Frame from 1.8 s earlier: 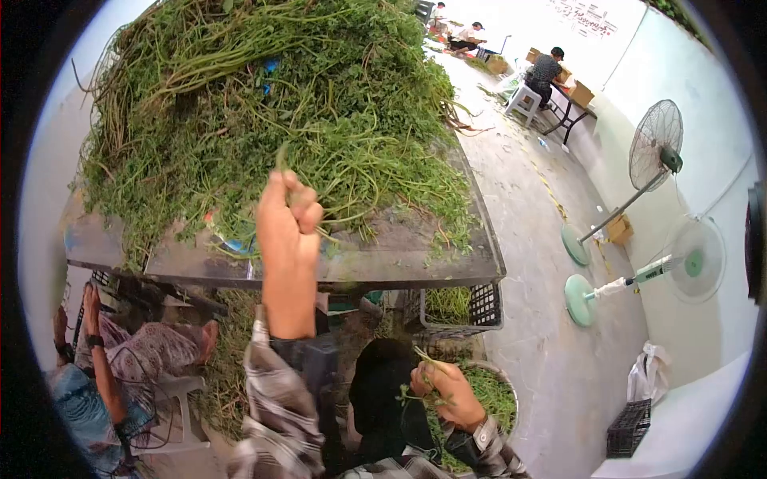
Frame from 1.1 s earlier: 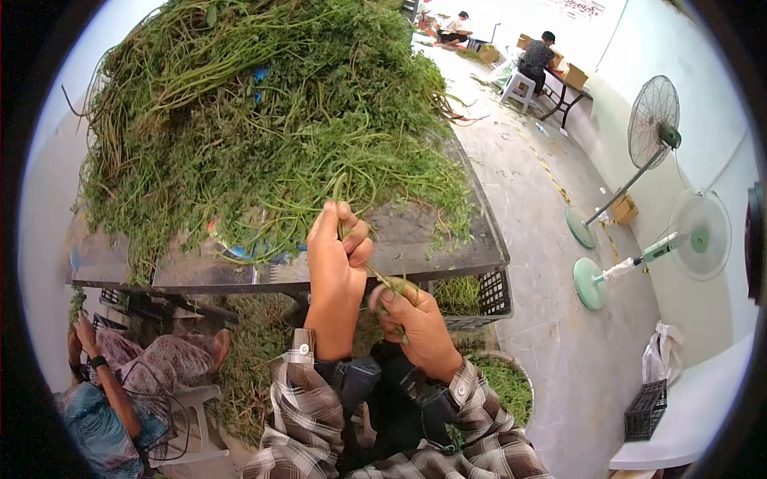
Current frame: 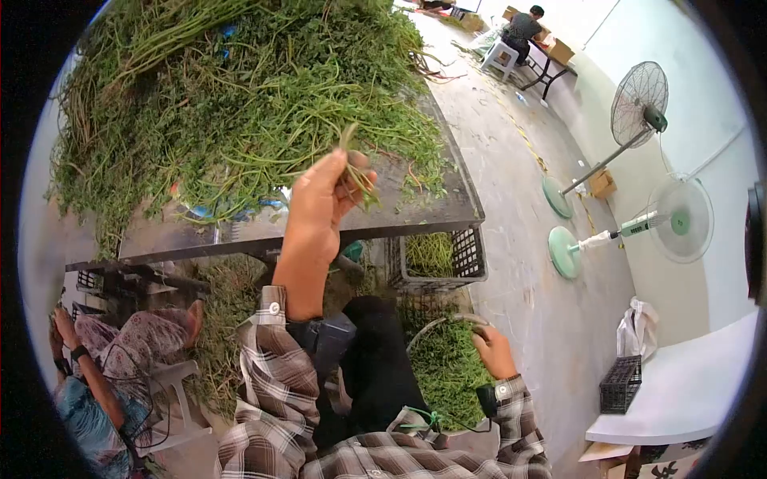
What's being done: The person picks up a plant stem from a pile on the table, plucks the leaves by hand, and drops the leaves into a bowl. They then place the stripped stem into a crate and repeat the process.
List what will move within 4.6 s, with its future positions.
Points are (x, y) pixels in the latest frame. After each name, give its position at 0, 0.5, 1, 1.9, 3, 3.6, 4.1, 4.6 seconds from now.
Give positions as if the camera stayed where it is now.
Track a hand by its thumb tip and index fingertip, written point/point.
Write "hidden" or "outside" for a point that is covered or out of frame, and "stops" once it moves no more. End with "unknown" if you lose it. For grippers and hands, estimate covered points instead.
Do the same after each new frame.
thin green plant stem: (351, 164) (374, 181) (396, 192) (375, 193) (511, 237) hidden hidden hidden
long branched green stem: hidden hidden hidden hidden hidden (312, 162) (318, 159) outside
left hand: (333, 149)/(355, 159) (368, 165)/(382, 178) (392, 193)/(388, 201) (382, 179)/(397, 181) (366, 169)/(365, 152) (248, 154)/(236, 142) (252, 156)/(239, 141) (274, 155)/(260, 140)
right hand: (475, 337)/(477, 329) (410, 205)/(390, 216) (403, 216)/(395, 225) (475, 262)/(467, 261) (498, 249)/(494, 243) (408, 189)/(401, 180) (331, 163)/(338, 157) outside

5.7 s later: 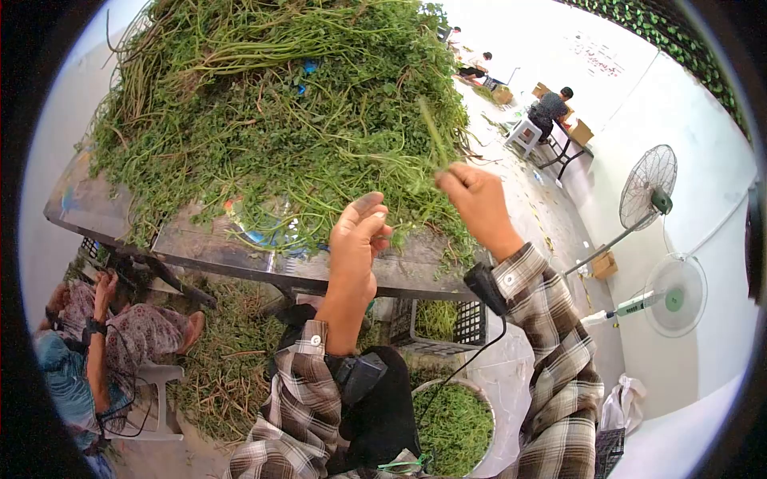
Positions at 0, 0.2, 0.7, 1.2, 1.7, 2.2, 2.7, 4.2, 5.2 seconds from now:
long branched green stem: (440, 162) (392, 193) (374, 202) (358, 205) (358, 217) (348, 207) (317, 207) (464, 260) (479, 275)
left hand: (378, 212)/(374, 196) (391, 202)/(385, 191) (375, 198)/(388, 200) (357, 196)/(373, 213) (336, 192)/(355, 200) (368, 200)/(388, 209) (337, 193)/(363, 206) (469, 266)/(474, 272) (476, 288)/(477, 303)
right hand: (442, 178)/(448, 185) (406, 219)/(420, 218) (407, 217)/(415, 206) (471, 193)/(471, 199) (421, 240)/(414, 220) (405, 221)/(410, 219) (481, 189)/(478, 198) (489, 294)/(483, 299) (478, 406)/(481, 403)

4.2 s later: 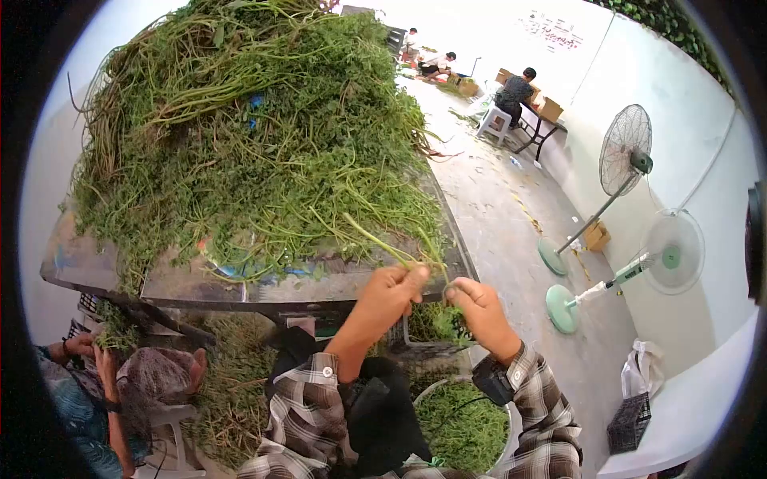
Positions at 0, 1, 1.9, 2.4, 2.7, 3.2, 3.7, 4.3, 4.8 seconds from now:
long branched green stem: (413, 262) (428, 274) (479, 314) (509, 293) hidden hidden hidden hidden hidden
short curved green stem: hidden hidden hidden hidden hidden (348, 225) (400, 185) (349, 245) (312, 242)
left hand: (422, 268)/(432, 272) (436, 288)/(441, 302) (464, 343)/(454, 350) (404, 270)/(405, 251) (306, 241)/(302, 221) (292, 240)/(289, 223) (330, 239)/(333, 223) (356, 241)/(368, 251) (321, 232)/(334, 243)
right hand: (452, 291)/(449, 297) (478, 402)/(482, 399) (470, 331)/(464, 325) (516, 298)/(516, 293) (474, 274)/(469, 270) (350, 233)/(351, 227) (402, 183)/(393, 187) (363, 264)/(347, 266) (381, 294)/(382, 306)

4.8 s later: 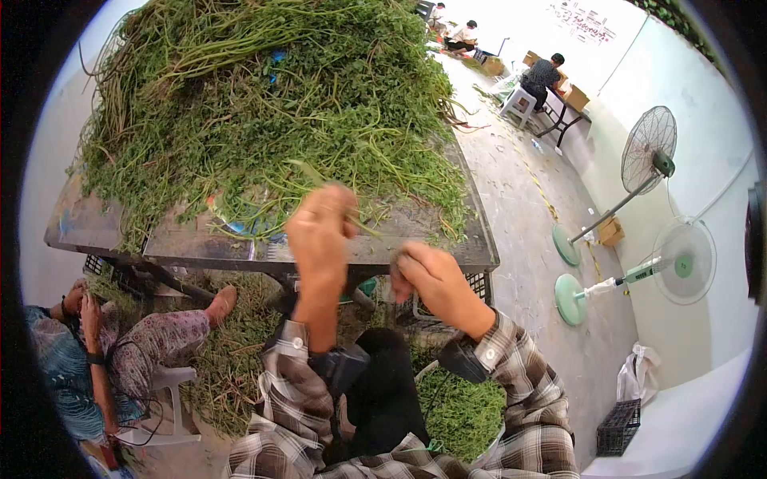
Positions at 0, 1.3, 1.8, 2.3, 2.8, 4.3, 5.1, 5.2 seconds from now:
short curved green stem: (332, 198) (356, 204) (423, 234) (441, 274) hidden hidden hidden hidden
forked leafy green stem: hidden hidden hidden hidden hidden (459, 92) (439, 111) (445, 113)
left hand: (342, 187)/(356, 200) (361, 193)/(376, 201) (431, 232)/(437, 246) (431, 239)/(436, 243) (375, 203)/(379, 191) (362, 199)/(372, 189) (414, 264)/(417, 237) (415, 273)/(424, 247)
right hand: (402, 260)/(401, 273) (483, 351)/(482, 358) (473, 344)/(465, 338) (436, 292)/(428, 295) (522, 259)/(520, 255) (468, 93)/(469, 95) (455, 121)/(456, 115) (461, 123)/(463, 117)

